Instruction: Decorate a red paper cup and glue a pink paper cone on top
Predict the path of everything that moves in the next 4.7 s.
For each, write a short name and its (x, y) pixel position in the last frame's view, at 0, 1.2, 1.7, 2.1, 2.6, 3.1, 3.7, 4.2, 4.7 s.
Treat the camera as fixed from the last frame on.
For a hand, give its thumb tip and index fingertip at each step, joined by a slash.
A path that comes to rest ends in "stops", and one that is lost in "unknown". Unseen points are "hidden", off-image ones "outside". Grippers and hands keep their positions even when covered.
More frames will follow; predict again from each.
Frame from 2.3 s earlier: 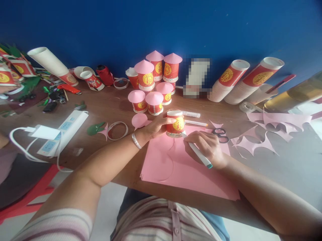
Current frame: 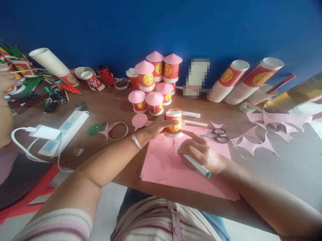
white marker with green end: (194, 163) (196, 154) (196, 153) (195, 155) (197, 154) (198, 153) (196, 152) (197, 152) (197, 156)
left hand: (182, 122)/(178, 120) (182, 122)/(177, 122) (183, 124)/(175, 123) (181, 122)/(177, 122) (182, 123)/(175, 122) (182, 123)/(174, 123) (180, 123)/(178, 125) (179, 123)/(177, 125) (178, 121)/(183, 113)
right hand: (182, 151)/(179, 157) (186, 140)/(182, 144) (186, 140)/(182, 144) (185, 141)/(181, 145) (187, 140)/(182, 145) (188, 139)/(184, 143) (187, 139)/(182, 141) (188, 138)/(181, 140) (187, 142)/(181, 147)

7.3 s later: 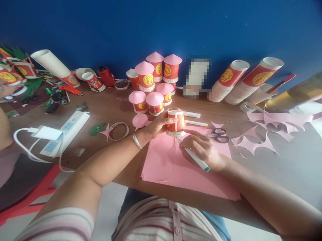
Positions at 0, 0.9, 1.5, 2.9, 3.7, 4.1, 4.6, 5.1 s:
left hand: (180, 121)/(181, 114) (179, 121)/(177, 120) (180, 123)/(178, 119) (179, 124)/(185, 115) (180, 125)/(186, 115) (178, 125)/(185, 117) (178, 122)/(183, 112) (184, 123)/(184, 115)
right hand: (184, 144)/(180, 150) (186, 141)/(182, 146) (186, 142)/(180, 144) (188, 139)/(184, 145) (187, 139)/(182, 144) (188, 140)/(183, 146) (184, 144)/(181, 150) (187, 141)/(182, 146)

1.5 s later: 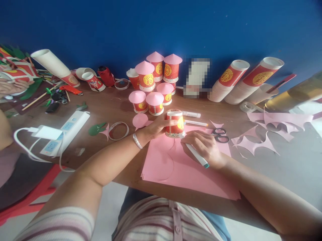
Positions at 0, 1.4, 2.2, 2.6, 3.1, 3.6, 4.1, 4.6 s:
left hand: (180, 123)/(179, 118) (179, 124)/(185, 114) (180, 125)/(186, 115) (179, 124)/(185, 117) (178, 122)/(183, 111) stops

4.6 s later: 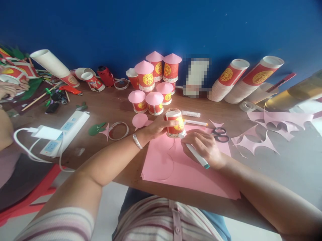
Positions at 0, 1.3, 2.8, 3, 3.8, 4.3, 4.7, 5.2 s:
left hand: (184, 123)/(185, 113) (181, 124)/(181, 114) (184, 123)/(175, 123) (185, 125)/(176, 123) (183, 124)/(175, 125) (183, 123)/(179, 126) (182, 124)/(180, 125) (182, 124)/(181, 124)

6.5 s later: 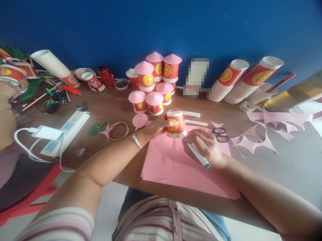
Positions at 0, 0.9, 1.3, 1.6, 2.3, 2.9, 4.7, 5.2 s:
white marker with green end: (197, 154) (198, 157) (196, 157) (193, 159) (196, 154) (195, 152) (197, 152) (197, 151)
left hand: (181, 123)/(184, 118) (179, 123)/(177, 121) (178, 121)/(184, 112) (181, 122)/(178, 119) (190, 125)/(175, 123) (186, 125)/(177, 122) (183, 125)/(176, 122) (183, 129)/(179, 126)
right hand: (188, 138)/(183, 145) (187, 142)/(183, 148) (185, 142)/(182, 150) (183, 145)/(181, 151) (186, 140)/(183, 144) (187, 140)/(182, 143) (188, 138)/(182, 140) (188, 138)/(182, 139)

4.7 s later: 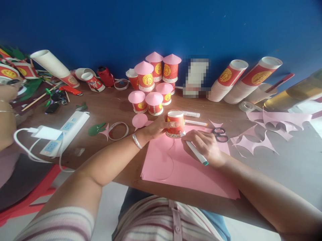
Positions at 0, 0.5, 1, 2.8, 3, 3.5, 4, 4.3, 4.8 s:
white marker with green end: (196, 152) (197, 151) (198, 154) (197, 156) (198, 154) (194, 156) (194, 158) (195, 158) (194, 155)
left hand: (183, 125)/(176, 122) (182, 128)/(179, 126) (184, 123)/(178, 120) (183, 123)/(178, 121) (181, 122)/(176, 122) (176, 118)/(183, 114) (180, 118)/(180, 116) (179, 118)/(183, 115) (176, 117)/(183, 114)
right hand: (188, 138)/(181, 140) (188, 138)/(182, 139) (188, 139)/(185, 144) (188, 140)/(184, 145) (189, 138)/(185, 145) (183, 143)/(180, 149) (182, 146)/(180, 151) (183, 145)/(180, 148) (183, 143)/(180, 146)

